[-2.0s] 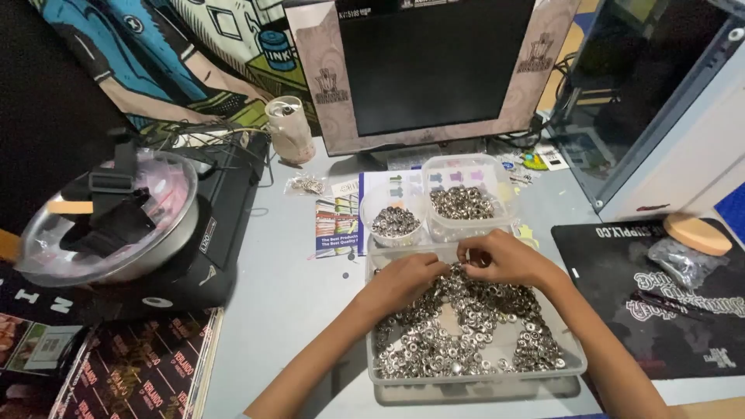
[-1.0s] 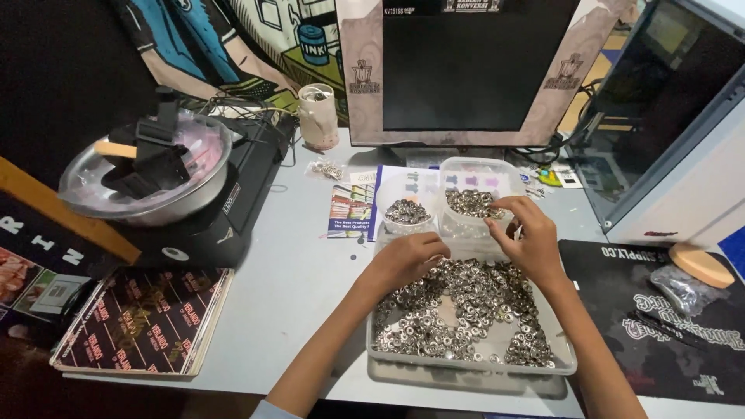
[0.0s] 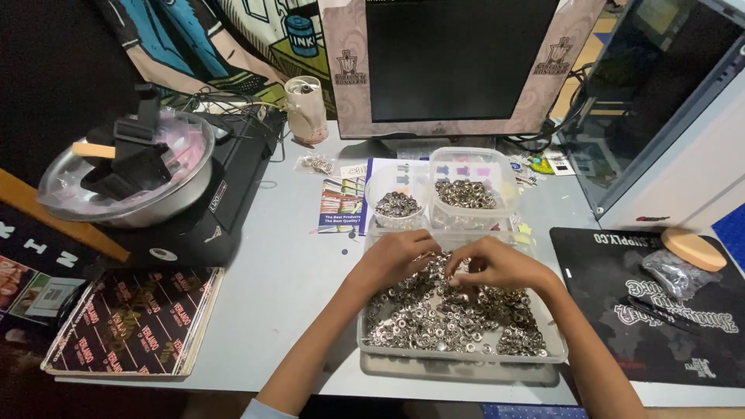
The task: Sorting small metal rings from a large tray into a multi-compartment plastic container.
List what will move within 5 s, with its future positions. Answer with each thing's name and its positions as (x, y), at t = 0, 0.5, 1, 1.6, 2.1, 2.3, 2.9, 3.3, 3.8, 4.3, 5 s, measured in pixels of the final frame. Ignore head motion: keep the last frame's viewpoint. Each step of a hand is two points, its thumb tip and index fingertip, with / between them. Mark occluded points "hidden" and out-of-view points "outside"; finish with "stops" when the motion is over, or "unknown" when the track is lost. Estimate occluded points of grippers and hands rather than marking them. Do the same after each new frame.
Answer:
small metal ring: (451, 279) (443, 256) hidden hidden hidden hidden hidden hidden hidden hidden hidden
small metal ring: hidden hidden hidden (450, 266) (445, 259) (426, 231) hidden hidden hidden hidden hidden
left hand: (429, 260)/(433, 252) (435, 265)/(436, 256) (430, 266)/(430, 258) (438, 271)/(437, 258) (439, 260)/(438, 257) (430, 240)/(422, 241) (421, 227)/(421, 221) (423, 238)/(426, 234) (425, 241)/(427, 240) (429, 245)/(429, 243) (438, 268)/(435, 259)
right hand: (449, 287)/(439, 278) (454, 256)/(442, 254) (447, 296)/(443, 285) (451, 273)/(448, 266) (451, 265)/(441, 258) (454, 273)/(445, 263) (455, 283)/(440, 272) (464, 275)/(450, 264) (464, 280)/(458, 271) (458, 280)/(453, 261) (449, 274)/(441, 267)

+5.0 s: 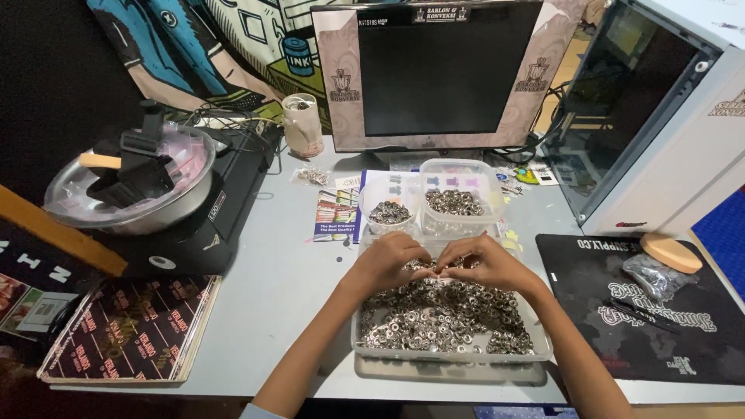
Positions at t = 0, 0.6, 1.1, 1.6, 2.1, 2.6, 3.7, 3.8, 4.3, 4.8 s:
small metal ring: (436, 271) (419, 237) hidden hidden hidden hidden hidden hidden hidden hidden
small metal ring: hidden hidden hidden (450, 297) (444, 266) (437, 272) hidden hidden hidden hidden
small metal ring: hidden hidden hidden hidden hidden hidden hidden hidden (447, 281) (439, 265)
left hand: (429, 273)/(427, 264) (415, 242)/(420, 237) (396, 222)/(403, 207) (405, 234)/(413, 230) (425, 257)/(429, 249) (428, 279)/(427, 270) (379, 211)/(376, 203) (386, 212)/(384, 204) (414, 248)/(414, 245) (430, 272)/(431, 260)
right hand: (439, 277)/(431, 270) (443, 268)/(434, 258) (440, 306)/(427, 291) (451, 298)/(450, 290) (446, 270)/(437, 263) (440, 275)/(433, 270) (453, 277)/(447, 267) (455, 281)/(448, 270) (448, 284)/(446, 280) (443, 267)/(437, 263)

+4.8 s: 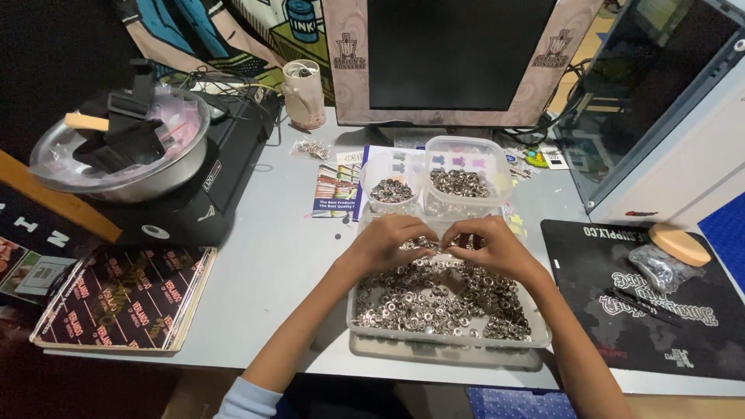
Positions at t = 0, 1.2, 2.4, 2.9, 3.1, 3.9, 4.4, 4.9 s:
small metal ring: hidden hidden (436, 248) (391, 190) hidden hidden hidden hidden
small metal ring: hidden hidden hidden hidden hidden (452, 262) (458, 244) hidden
left hand: (431, 255)/(433, 242) (377, 187)/(378, 168) (433, 252)/(433, 244) (394, 191)/(392, 187) (384, 186)/(382, 169) (409, 243)/(416, 235) (410, 244)/(417, 237) (408, 256)/(413, 245)
right hand: (445, 250)/(439, 246) (443, 294)/(436, 286) (439, 249)/(436, 246) (463, 245)/(458, 239) (474, 252)/(477, 248) (454, 262)/(446, 263) (460, 248)/(460, 244) (474, 217)/(473, 179)

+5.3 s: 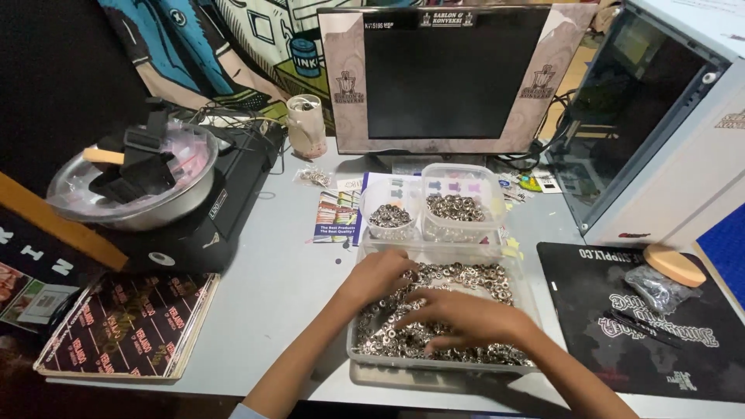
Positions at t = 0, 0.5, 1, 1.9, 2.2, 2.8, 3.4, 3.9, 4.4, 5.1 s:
small metal ring: hidden hidden (428, 282) (433, 270) (427, 263) hidden hidden hidden hidden hidden
small metal ring: hidden hidden hidden hidden hidden hidden (437, 274) (432, 270) (431, 269) (394, 223)
left hand: (410, 285)/(418, 277) (407, 286)/(415, 274) (420, 284)/(426, 272) (427, 276)/(424, 264) (423, 265)/(423, 258) (392, 218)/(389, 205) (424, 266)/(424, 257) (428, 269)/(428, 262) (427, 269)/(427, 262) (394, 226)/(391, 217)
right hand: (423, 350)/(395, 330) (474, 325)/(465, 330) (429, 288)/(424, 284) (439, 276)/(435, 269) (435, 271)/(428, 263) (451, 330)/(443, 315) (438, 280)/(431, 269) (437, 273)/(430, 269) (438, 275)/(428, 268) (436, 284)/(429, 280)

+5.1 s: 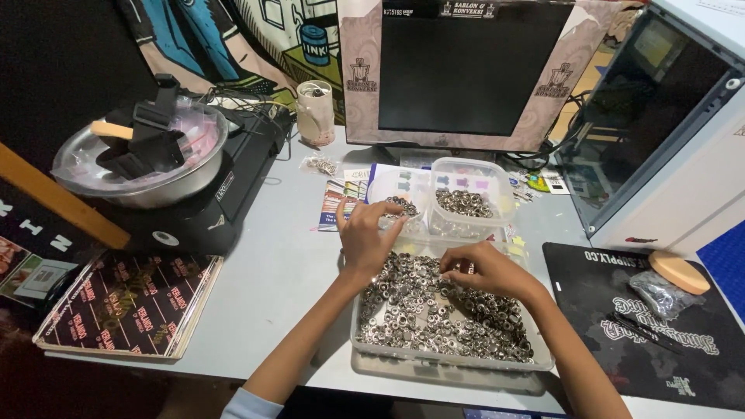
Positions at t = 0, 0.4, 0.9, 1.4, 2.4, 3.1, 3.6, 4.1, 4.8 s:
small metal ring: hidden hidden (454, 295) (441, 255) hidden hidden hidden hidden hidden
small metal ring: hidden hidden hidden hidden hidden (445, 252) (440, 260) (439, 265) (437, 272)
left hand: (404, 218)/(401, 209) (403, 220)/(398, 210) (416, 224)/(418, 216) (434, 260)/(434, 251) (386, 209)/(384, 207) (435, 261)/(439, 247) (429, 265)/(430, 259) (432, 268)/(436, 263) (432, 275)/(433, 262)
right hand: (444, 278)/(437, 274) (465, 350)/(439, 327) (452, 295)/(452, 294) (446, 257)/(443, 251) (459, 279)/(462, 277) (451, 257)/(445, 252) (447, 261)/(440, 258) (444, 263)/(444, 262) (441, 275)/(441, 270)

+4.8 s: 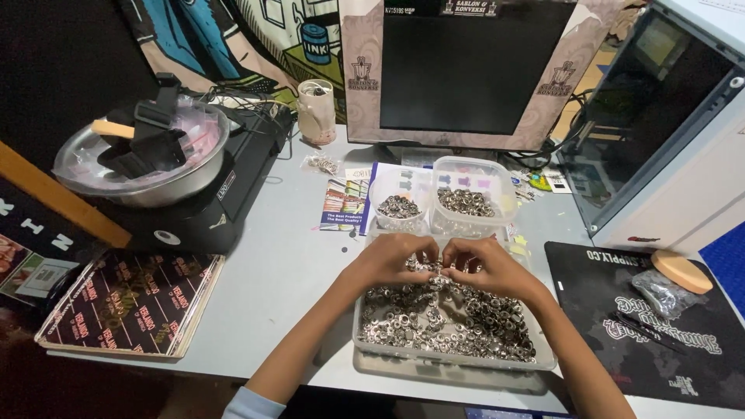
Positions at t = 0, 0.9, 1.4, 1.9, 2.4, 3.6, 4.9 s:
small metal ring: (438, 271) (396, 206) hidden hidden hidden hidden hidden
small metal ring: hidden hidden (459, 288) (446, 260) (441, 257) hidden hidden
left hand: (433, 275)/(434, 262) (394, 211)/(393, 204) (423, 234)/(430, 219) (442, 272)/(439, 257) (437, 259)/(434, 256) (421, 238)/(428, 237) (406, 214)/(406, 200)
right hand: (442, 274)/(442, 269) (460, 289)/(453, 272) (459, 291)/(456, 282) (446, 266)/(443, 262) (445, 263)/(439, 257) (464, 288)/(458, 276) (456, 321)/(449, 307)

